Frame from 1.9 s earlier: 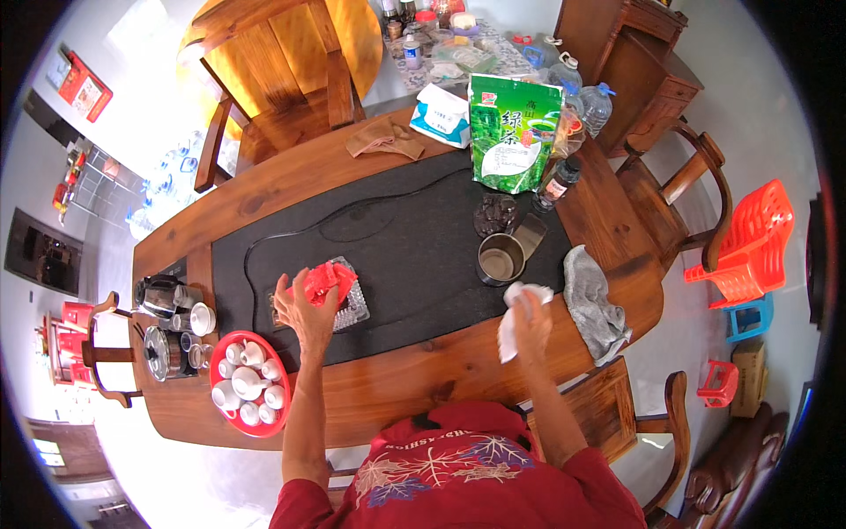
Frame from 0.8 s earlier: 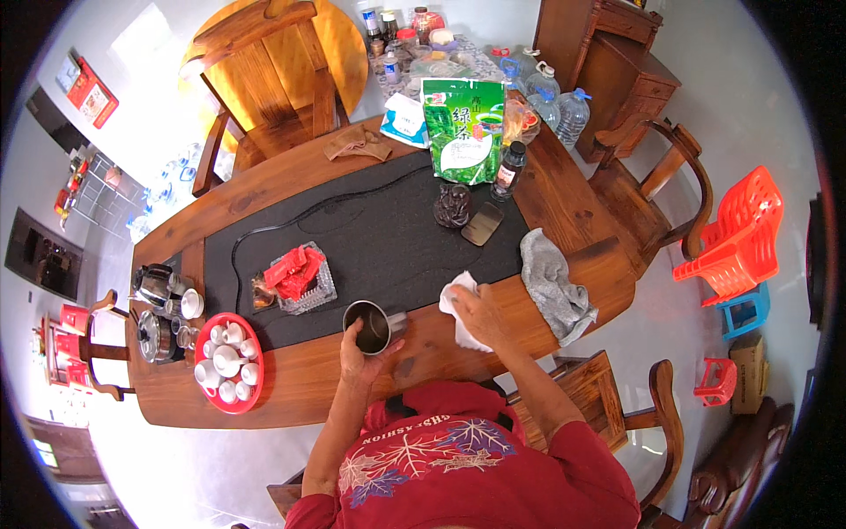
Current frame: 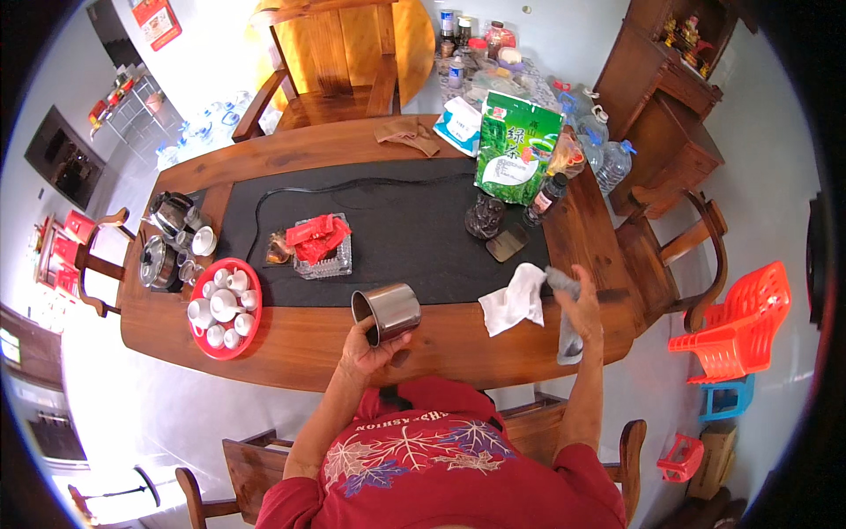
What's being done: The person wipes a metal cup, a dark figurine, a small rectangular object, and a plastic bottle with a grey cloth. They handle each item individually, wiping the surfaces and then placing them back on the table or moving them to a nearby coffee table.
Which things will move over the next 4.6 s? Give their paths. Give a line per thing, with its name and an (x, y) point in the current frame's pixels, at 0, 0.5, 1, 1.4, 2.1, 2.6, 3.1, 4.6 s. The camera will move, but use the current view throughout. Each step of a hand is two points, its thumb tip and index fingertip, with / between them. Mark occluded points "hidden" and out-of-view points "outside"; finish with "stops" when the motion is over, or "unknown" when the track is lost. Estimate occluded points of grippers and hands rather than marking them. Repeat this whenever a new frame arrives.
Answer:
stainless steel cup: (386, 312) (389, 313) (362, 308) (356, 294) (353, 286) (341, 260) (363, 283) (346, 265)
grey cloth: (567, 315) (394, 293) (328, 298) (340, 310) (377, 279) (317, 274) (368, 294) (382, 300)
left hand: (377, 315)/(394, 306) (393, 306)/(411, 297) (350, 294)/(326, 269) (357, 299)/(308, 263) (337, 285)/(326, 268) (350, 274)/(348, 259) (349, 274)/(351, 245) (351, 303)/(339, 291)
right hand: (561, 293)/(577, 266) (412, 335)/(416, 309) (351, 280)/(340, 261) (345, 270)/(336, 261) (413, 243)/(399, 221) (340, 284)/(336, 261) (365, 254)/(339, 239) (347, 244)/(336, 233)

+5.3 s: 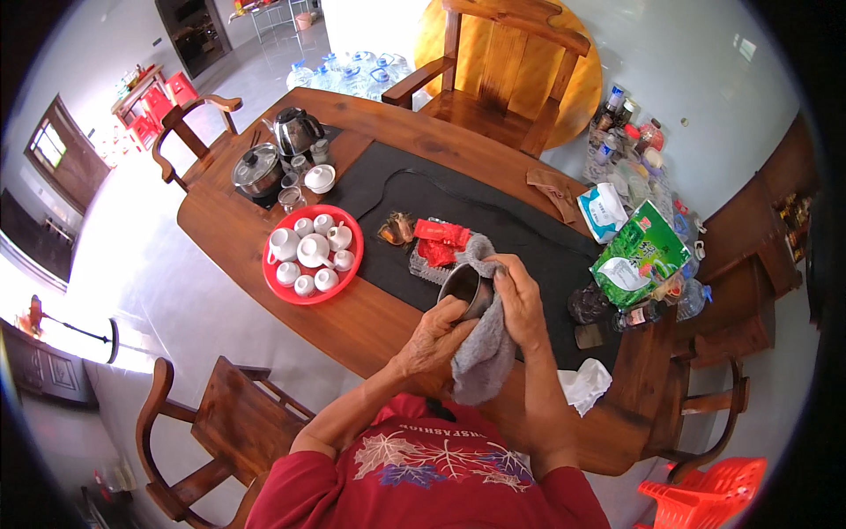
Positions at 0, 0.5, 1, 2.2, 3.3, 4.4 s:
stainless steel cup: (464, 291) (461, 277) (473, 295) (470, 322) (469, 333) (471, 330)
grey cloth: (484, 337) (472, 337) (492, 312) (495, 375) (486, 388) (475, 386)
left hand: (472, 326)/(473, 322) (442, 281)/(451, 270) (473, 306)/(480, 299) (458, 337)/(468, 297) (460, 354)/(473, 305) (461, 349)/(482, 302)
right hand: (498, 272)/(488, 262) (498, 286)/(499, 264) (514, 275)/(502, 265) (477, 354)/(469, 346) (467, 367)/(451, 360) (468, 348)/(464, 328)

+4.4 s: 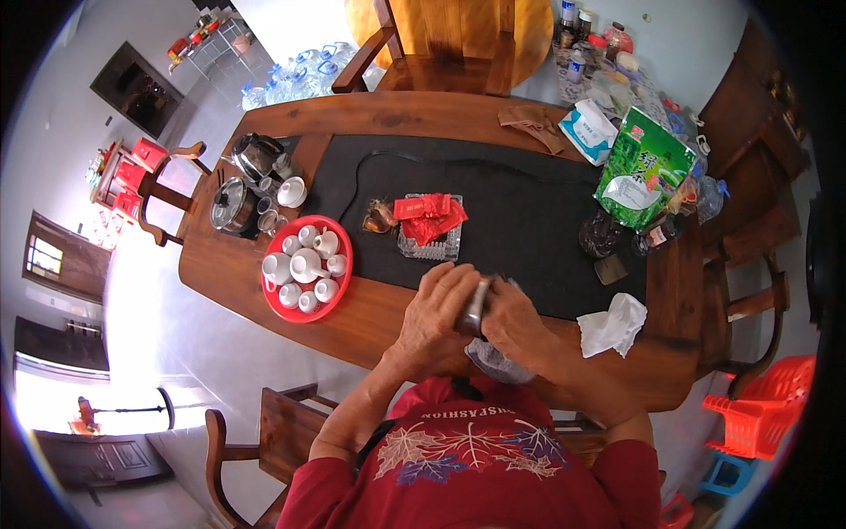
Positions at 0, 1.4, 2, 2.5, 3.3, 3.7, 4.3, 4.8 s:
stainless steel cup: (473, 305) (463, 308) (459, 302) (473, 309) (472, 318) (463, 317) (452, 301) (477, 315)
grey cloth: (497, 361) (501, 305) (539, 348) (528, 339) (497, 285) (513, 379) (508, 354) (507, 345)
left hand: (471, 327)/(475, 274) (469, 348)/(458, 276) (473, 346)/(457, 275) (482, 355)/(459, 275) (447, 280)/(472, 285) (455, 291)/(461, 279) (426, 273)/(443, 269) (484, 320)/(450, 266)
right hand: (479, 322)/(469, 303) (513, 303)/(498, 282) (550, 304)/(528, 293) (550, 286)/(526, 272) (500, 299)/(480, 287) (491, 333)/(490, 322) (513, 341)/(501, 326) (493, 288)/(486, 274)

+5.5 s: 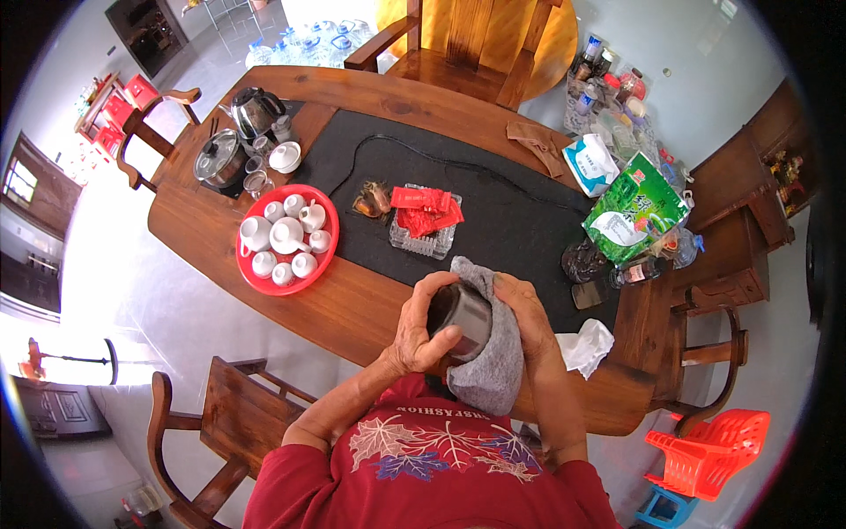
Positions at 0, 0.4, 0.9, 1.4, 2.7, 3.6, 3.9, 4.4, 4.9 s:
stainless steel cup: (460, 320) (445, 268) (475, 275) (463, 267) (350, 161) stops
grey cloth: (494, 350) (462, 366) (479, 346) (456, 351) (503, 362) (545, 363) (575, 365) (586, 363) (567, 286)
left hand: (459, 333)/(448, 270) (403, 260)/(415, 238) (492, 310)/(446, 261) (474, 301)/(435, 249) (355, 173)/(351, 137) (523, 278)/(525, 265) (576, 277)/(576, 258) (583, 274)/(578, 254) (564, 293)/(558, 276)
right hand: (497, 281)/(468, 274) (455, 303)/(450, 294) (523, 270)/(488, 263) (480, 302)/(459, 290) (460, 338)/(478, 317) (548, 338)/(551, 320) (600, 340)/(609, 329) (604, 342)/(616, 327) (565, 304)/(579, 273)

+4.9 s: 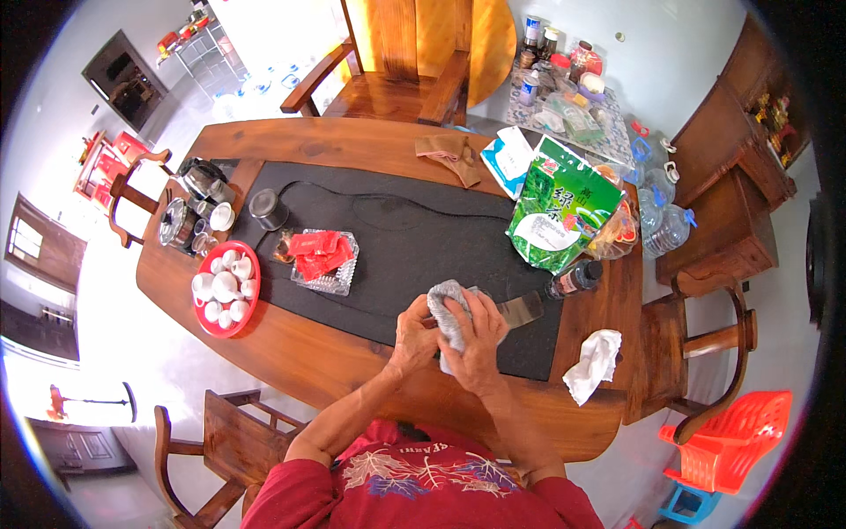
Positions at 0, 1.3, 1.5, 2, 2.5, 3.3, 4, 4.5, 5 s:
grey cloth: (449, 315) (357, 358) (381, 380) (377, 362) (371, 378) (382, 402) (373, 405) (326, 367) (345, 366)
dark carved figurine: hidden (326, 322) (333, 334) (337, 349) (352, 339) (340, 374) (335, 385) (339, 349) (325, 360)
left hand: (456, 321)/(451, 302) (341, 314)/(347, 305) (346, 329)/(347, 313) (336, 339)/(347, 320) (358, 336)/(353, 301) (361, 382)/(331, 293) (354, 398)/(333, 296) (346, 361)/(347, 302) (322, 348)/(346, 320)
right hand: (452, 334)/(462, 300) (347, 328)/(361, 304) (349, 298)/(366, 300) (369, 360)/(377, 331) (389, 328)/(395, 307) (328, 335)/(333, 320) (338, 350)/(335, 331) (345, 383)/(318, 363) (345, 369)/(335, 342)

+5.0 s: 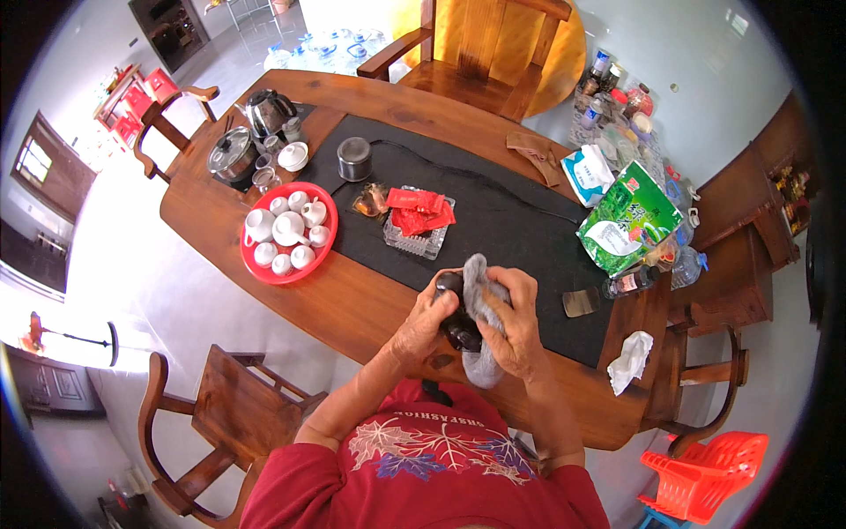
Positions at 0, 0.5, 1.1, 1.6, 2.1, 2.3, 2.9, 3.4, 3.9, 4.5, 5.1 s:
grey cloth: (481, 317) (482, 335) (486, 324) (487, 318) (480, 310) (461, 328) (483, 330) (489, 320) (470, 313) (483, 362) (461, 346)
dark carved figurine: (456, 311) (461, 301) (460, 309) (462, 309) (458, 310) (461, 292) (457, 298) (458, 320) (462, 317) (467, 314) (449, 305)
left hand: (458, 297)/(471, 275) (454, 291)/(470, 264) (459, 294)/(472, 270) (457, 290)/(474, 271) (442, 283)/(473, 274) (442, 280)/(468, 275) (452, 290)/(461, 267) (474, 331)/(465, 286) (474, 330)/(459, 276) (477, 340)/(462, 277) (456, 298)/(451, 284)
right hand: (477, 321)/(476, 291) (483, 343)/(482, 320) (485, 328)/(493, 304) (487, 319)/(494, 293) (481, 314)/(483, 287) (466, 341)/(461, 317) (483, 345)/(486, 322) (486, 327)/(487, 303) (478, 330)/(476, 305) (499, 300)/(485, 293) (466, 317)/(475, 290)

